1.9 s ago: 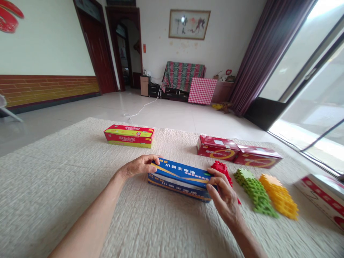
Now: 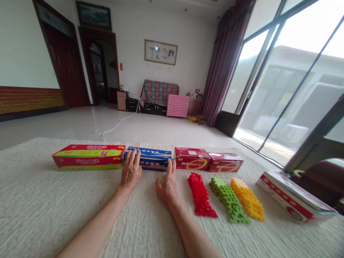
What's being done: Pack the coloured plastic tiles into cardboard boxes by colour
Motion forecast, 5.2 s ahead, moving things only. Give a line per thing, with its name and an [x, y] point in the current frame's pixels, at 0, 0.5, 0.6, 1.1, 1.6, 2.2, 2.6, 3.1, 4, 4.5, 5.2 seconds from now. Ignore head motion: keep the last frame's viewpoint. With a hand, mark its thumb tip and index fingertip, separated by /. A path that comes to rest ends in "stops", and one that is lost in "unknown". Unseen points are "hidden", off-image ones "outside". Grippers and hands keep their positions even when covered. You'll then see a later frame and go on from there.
dark red cardboard box: [192, 159] [192, 159] [192, 159] [191, 158] [183, 155] [160, 198] [161, 199] [160, 199] [160, 203] [162, 206] [163, 214]
left hand: [139, 163]/[140, 151] [143, 166]/[147, 154] [143, 166]/[147, 154] [143, 166]/[147, 154] [143, 165]/[146, 152] [142, 199]/[150, 183] [141, 205]/[153, 174] [143, 203]/[153, 169] [143, 178]/[148, 166] [143, 175]/[146, 168] [131, 201]/[124, 184]
right hand: [162, 180]/[170, 160] [183, 163]/[182, 148] [189, 161]/[186, 147] [190, 163]/[183, 149] [185, 161]/[180, 140] [176, 194]/[169, 182] [184, 204]/[173, 179] [183, 199]/[171, 186] [184, 170]/[183, 165] [185, 176]/[184, 171] [197, 233]/[198, 209]

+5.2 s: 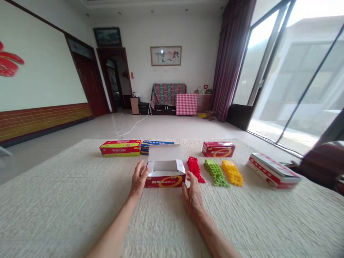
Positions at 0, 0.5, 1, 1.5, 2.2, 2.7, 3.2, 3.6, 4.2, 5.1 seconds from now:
dark red cardboard box: [165, 174] [165, 173] [167, 173] [167, 174] [166, 174] [168, 173] [165, 166] [165, 168] stops
bunch of red triangular tiles: [199, 178] [199, 178] [199, 178] [199, 178] [199, 178] [199, 178] [199, 178] [199, 178] [197, 190] [200, 196]
left hand: [147, 166]/[142, 160] [152, 171]/[148, 162] [155, 172]/[150, 161] [144, 166]/[146, 159] [150, 172]/[155, 169] [149, 173]/[153, 172] [147, 167]/[150, 165] [148, 166]/[151, 165] [148, 166]/[152, 165] [152, 161]/[151, 150]
right hand: [185, 184]/[187, 172] [181, 183]/[184, 171] [182, 184]/[186, 171] [183, 182]/[187, 170] [182, 180]/[181, 171] [188, 177]/[187, 168] [190, 174]/[186, 165] [200, 178]/[199, 175] [200, 187]/[200, 188] [197, 176]/[195, 170]

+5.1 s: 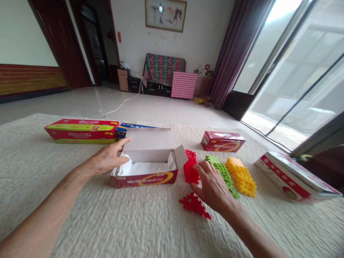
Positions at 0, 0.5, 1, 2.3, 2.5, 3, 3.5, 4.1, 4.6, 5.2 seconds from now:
dark red cardboard box: [146, 169] hidden hidden [148, 181] [146, 182] [147, 180] [144, 179] [144, 179] [146, 180] [146, 182]
red triangular tile: [192, 177] [189, 195] [192, 202] [195, 206] stops
red square window tile: hidden hidden hidden [139, 173] [138, 175] [135, 181] [135, 181] [135, 181] [135, 181] hidden
red round window tile: hidden hidden hidden hidden hidden hidden [193, 172] [193, 172] [174, 154] [129, 183]
right hand: [195, 182]/[193, 172] [198, 190]/[200, 191] [197, 204]/[185, 195] [137, 179]/[135, 175] [138, 179]/[136, 175] [192, 155]/[193, 155] [192, 179]/[188, 166] [195, 177]/[192, 170] [176, 163]/[175, 147] [146, 167]/[144, 159]

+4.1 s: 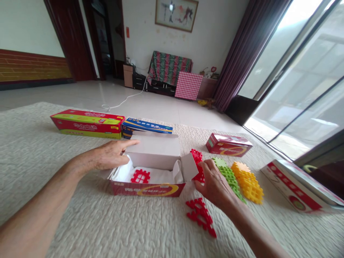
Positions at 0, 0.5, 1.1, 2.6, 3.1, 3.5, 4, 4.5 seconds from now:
dark red cardboard box: [149, 176] [151, 177] [151, 180] [148, 178] [148, 178] [150, 179] [152, 183] [148, 182]
red round window tile: [199, 173] [184, 152] [135, 180] stops
red square window tile: hidden hidden hidden [196, 183] [186, 179] [178, 176] [167, 171] [160, 180]
right hand: [201, 178]/[199, 170] [186, 162]/[186, 145] [156, 164]/[153, 156] [203, 178]/[203, 180] unknown

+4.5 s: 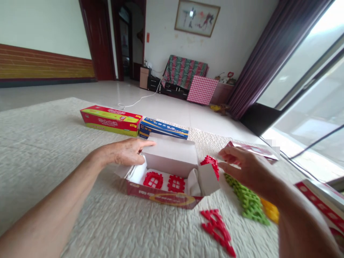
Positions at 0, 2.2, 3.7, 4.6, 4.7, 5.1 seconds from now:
dark red cardboard box: [164, 184] [174, 188] [161, 181] [162, 180] [162, 181] [171, 187]
red solid round tile: hidden [216, 162] [174, 180] stops
red open frame tile: hidden hidden [214, 168] [211, 167] [211, 167] [208, 166]
left hand: [139, 159]/[155, 144] [149, 162]/[162, 147] [139, 157]/[153, 142] [139, 157]/[153, 142] [139, 156]/[153, 142] [146, 162]/[160, 147]
right hand: [221, 163]/[219, 158] [220, 172]/[220, 162] [218, 169]/[215, 168] [207, 190]/[202, 185] [209, 189]/[204, 184] [208, 176]/[209, 162]

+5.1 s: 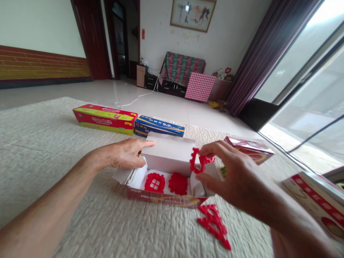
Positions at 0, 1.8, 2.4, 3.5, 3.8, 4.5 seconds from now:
dark red cardboard box: [166, 183] [160, 182] [160, 183] [158, 181] [158, 181] [167, 185]
red open frame tile: [200, 161] [171, 183] [171, 183] hidden hidden hidden
red open frame tile: hidden [216, 149] [179, 172] [172, 179] stops
red solid square tile: hidden [207, 160] [207, 160] [208, 160] [208, 161] [180, 165]
right hand: [201, 170]/[202, 157] [214, 154]/[212, 149] [184, 184]/[180, 175] [211, 165]/[206, 161] [209, 165]/[206, 162] [184, 175]/[181, 166]

